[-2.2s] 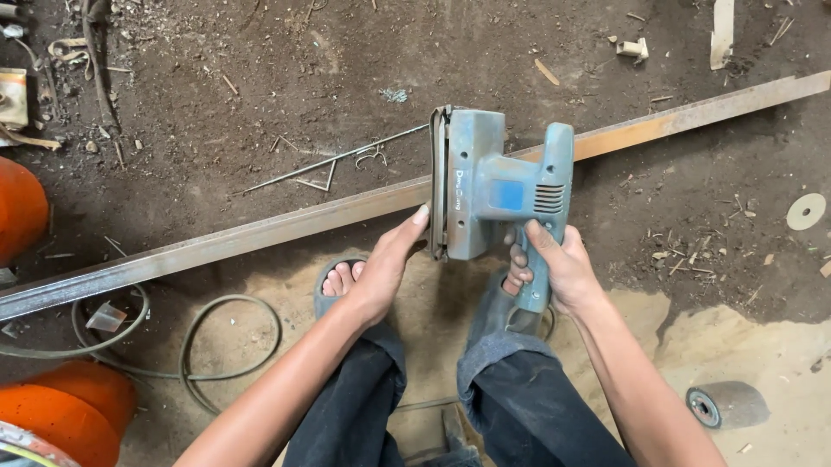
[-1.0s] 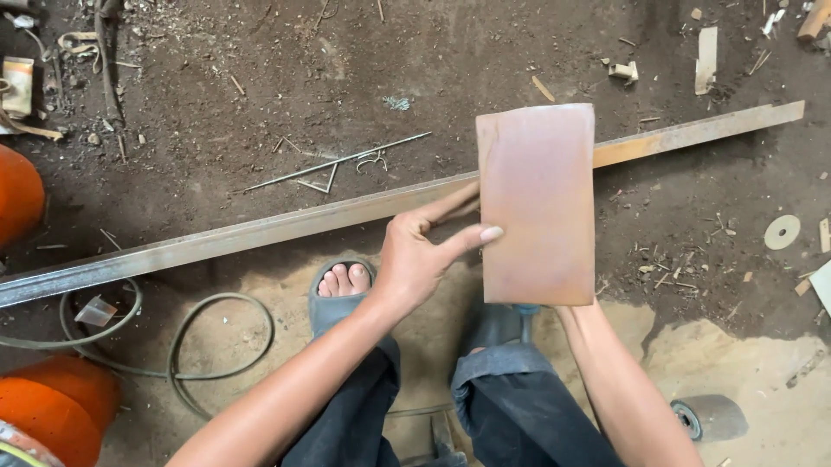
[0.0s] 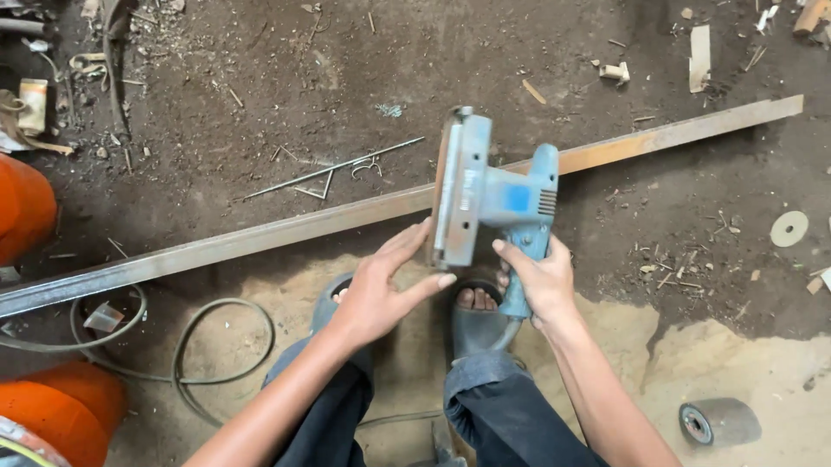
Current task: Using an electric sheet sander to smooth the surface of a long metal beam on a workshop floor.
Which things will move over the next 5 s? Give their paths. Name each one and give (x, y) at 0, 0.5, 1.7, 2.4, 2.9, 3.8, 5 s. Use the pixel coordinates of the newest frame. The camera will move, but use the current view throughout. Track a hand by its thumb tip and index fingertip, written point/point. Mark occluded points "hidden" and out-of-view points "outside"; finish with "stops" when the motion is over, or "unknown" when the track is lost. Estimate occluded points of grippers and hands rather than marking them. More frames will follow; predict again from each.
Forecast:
blue electric sheet sander: (497, 195) (449, 207) (386, 222) (386, 192) (397, 184) (407, 194) (443, 187)
left hand: (451, 284)/(436, 218) (392, 234)/(377, 201) (373, 305)/(379, 280) (413, 252)/(394, 255) (386, 228)/(407, 226) (388, 239)/(401, 230) (270, 301)/(271, 280)
right hand: (498, 242)/(512, 245) (444, 258)/(470, 250) (426, 228)/(429, 263) (418, 222)/(406, 237) (420, 219)/(413, 257) (413, 232)/(425, 251) (438, 221)/(472, 141)

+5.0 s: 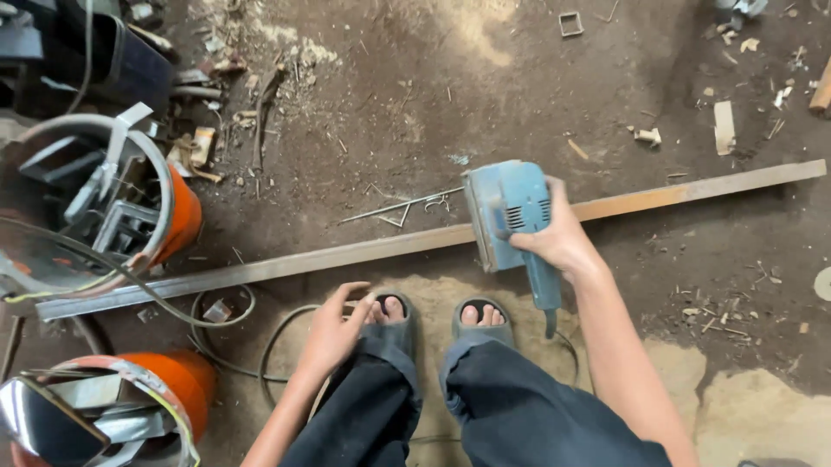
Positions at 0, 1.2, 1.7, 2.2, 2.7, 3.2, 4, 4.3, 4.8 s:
blue electric sheet sander: (512, 217) (511, 221) (509, 209) (502, 195) (471, 215) (483, 221) (487, 221) (480, 222) (506, 219)
long metal beam: (435, 239) (435, 239) (435, 239) (435, 239) (424, 244) (424, 240) (415, 243) stops
left hand: (371, 298)/(368, 286) (376, 305)/(371, 274) (408, 282)/(404, 242) (402, 260)/(403, 238) (367, 297)/(373, 250) (371, 306)/(352, 253) (378, 314)/(354, 251) stops
right hand: (508, 242)/(535, 183) (495, 223)/(531, 196) (494, 212)/(531, 185) (487, 194)/(526, 173) (465, 228)/(500, 187) (475, 228)/(512, 197) (481, 230)/(513, 197) (472, 232)/(504, 197) (495, 222)/(534, 194)

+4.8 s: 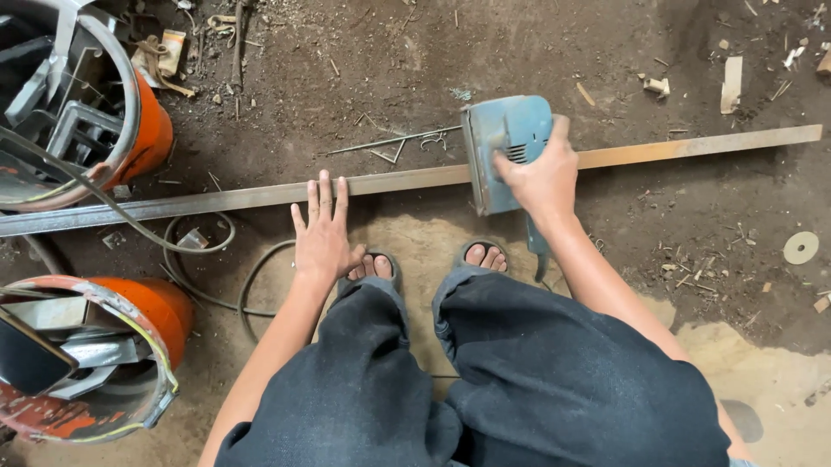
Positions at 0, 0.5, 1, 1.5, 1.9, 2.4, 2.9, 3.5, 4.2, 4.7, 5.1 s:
blue electric sheet sander: (508, 152) (516, 147) (506, 147) (493, 147) (551, 140) (520, 138) (537, 139) stops
long metal beam: (405, 180) (409, 179) (412, 179) (414, 179) (418, 178) (425, 176) stops
left hand: (362, 250)/(342, 181) (368, 250)/(341, 180) (376, 248)/(341, 180) stops
right hand: (496, 154)/(541, 126) (508, 148)/(552, 122) (494, 151)/(541, 126) (487, 157)/(529, 129) (543, 142)/(591, 122) (513, 122)/(560, 122) (519, 141)/(584, 119) (517, 134)/(585, 117) (530, 149)/(588, 115) (522, 134)/(586, 124) (522, 131)/(590, 120)

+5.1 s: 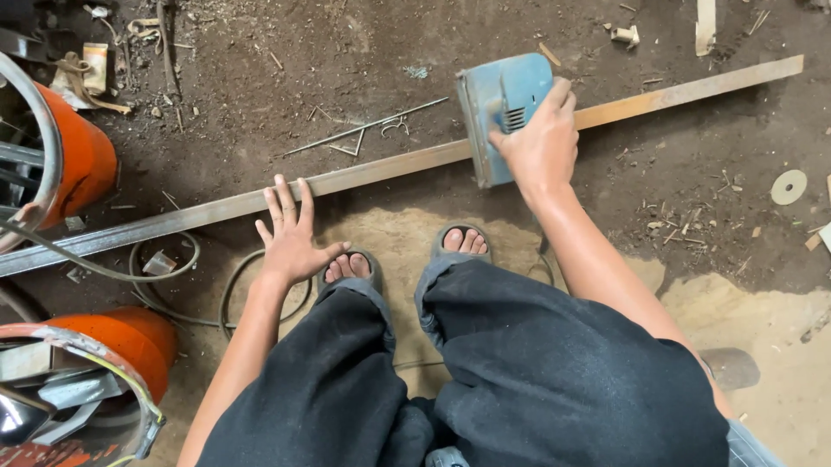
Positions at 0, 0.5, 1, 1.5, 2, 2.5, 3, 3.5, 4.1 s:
blue electric sheet sander: (504, 117) (492, 124) (506, 122) (486, 114) (483, 122) (457, 130) (417, 137) (393, 146) (404, 144)
long metal beam: (396, 166) (387, 167) (387, 169) (389, 168) (387, 168) (389, 168) (380, 171) (371, 174) (370, 174)
right hand: (484, 109)/(555, 89) (490, 142)/(540, 96) (502, 135)/(552, 92) (483, 145)/(524, 90) (481, 146)/(525, 94) (460, 150)/(499, 100) (422, 161)/(456, 105) (406, 176)/(421, 109) (415, 177)/(435, 111)

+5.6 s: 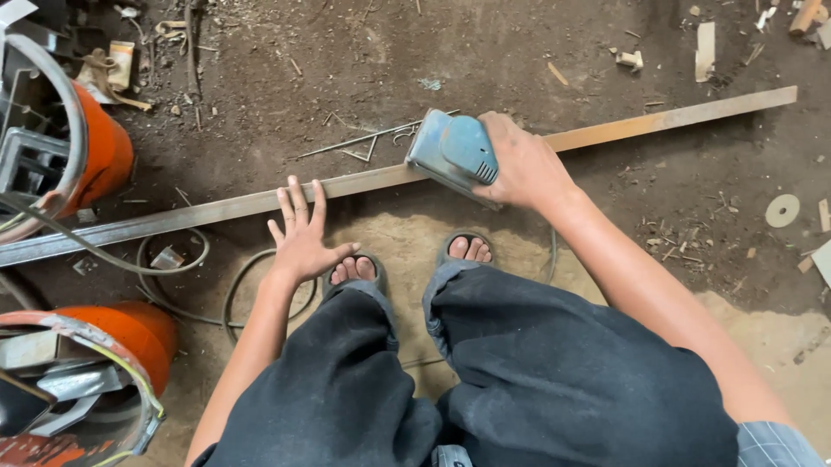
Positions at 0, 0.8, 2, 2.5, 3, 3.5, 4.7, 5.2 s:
blue electric sheet sander: (454, 153) (527, 133) (475, 142) (522, 132) (585, 121) (626, 117) (503, 131) (580, 122)
long metal beam: (393, 175) (401, 174) (410, 174) (418, 174) (422, 172) stops
right hand: (469, 192)/(479, 128) (525, 153)/(575, 103) (470, 164)/(518, 116) (508, 147)/(571, 108) (572, 124)/(632, 106) (612, 116)/(676, 104) (498, 161)/(546, 113) (567, 135)/(630, 106)

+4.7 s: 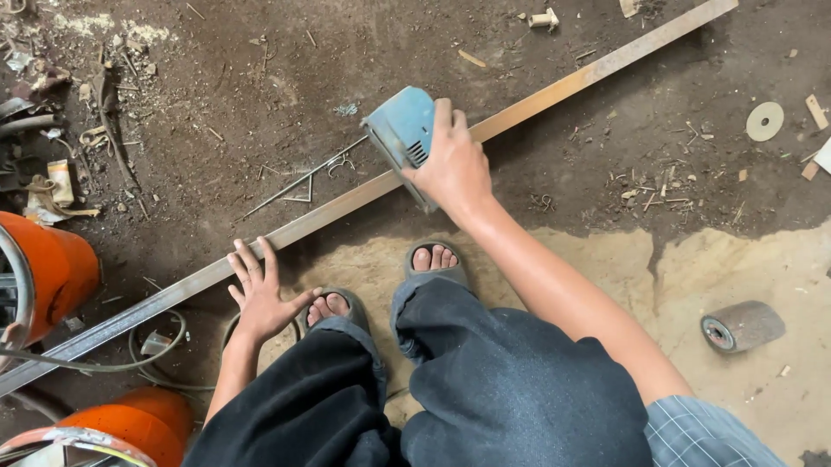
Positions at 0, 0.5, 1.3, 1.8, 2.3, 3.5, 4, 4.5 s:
blue electric sheet sander: (405, 140) (482, 106) (566, 79) (458, 119) (454, 115) (479, 114) (442, 132) (546, 105)
long metal beam: (358, 197) (360, 197) (363, 195) (366, 192) (364, 194) (360, 201) (349, 206) (337, 215)
left hand: (324, 291)/(262, 235) (323, 290)/(261, 236) (321, 293)/(262, 237) (327, 291)/(264, 236) (320, 249)/(300, 210) (311, 234)/(323, 214) (303, 250)/(296, 224) (290, 258)/(284, 231)
right hand: (410, 170)/(441, 109) (474, 122)/(525, 75) (548, 79)/(621, 43) (457, 145)/(503, 86) (460, 141)/(495, 90) (467, 126)/(523, 85) (446, 163)/(486, 108) (530, 111)/(596, 76)

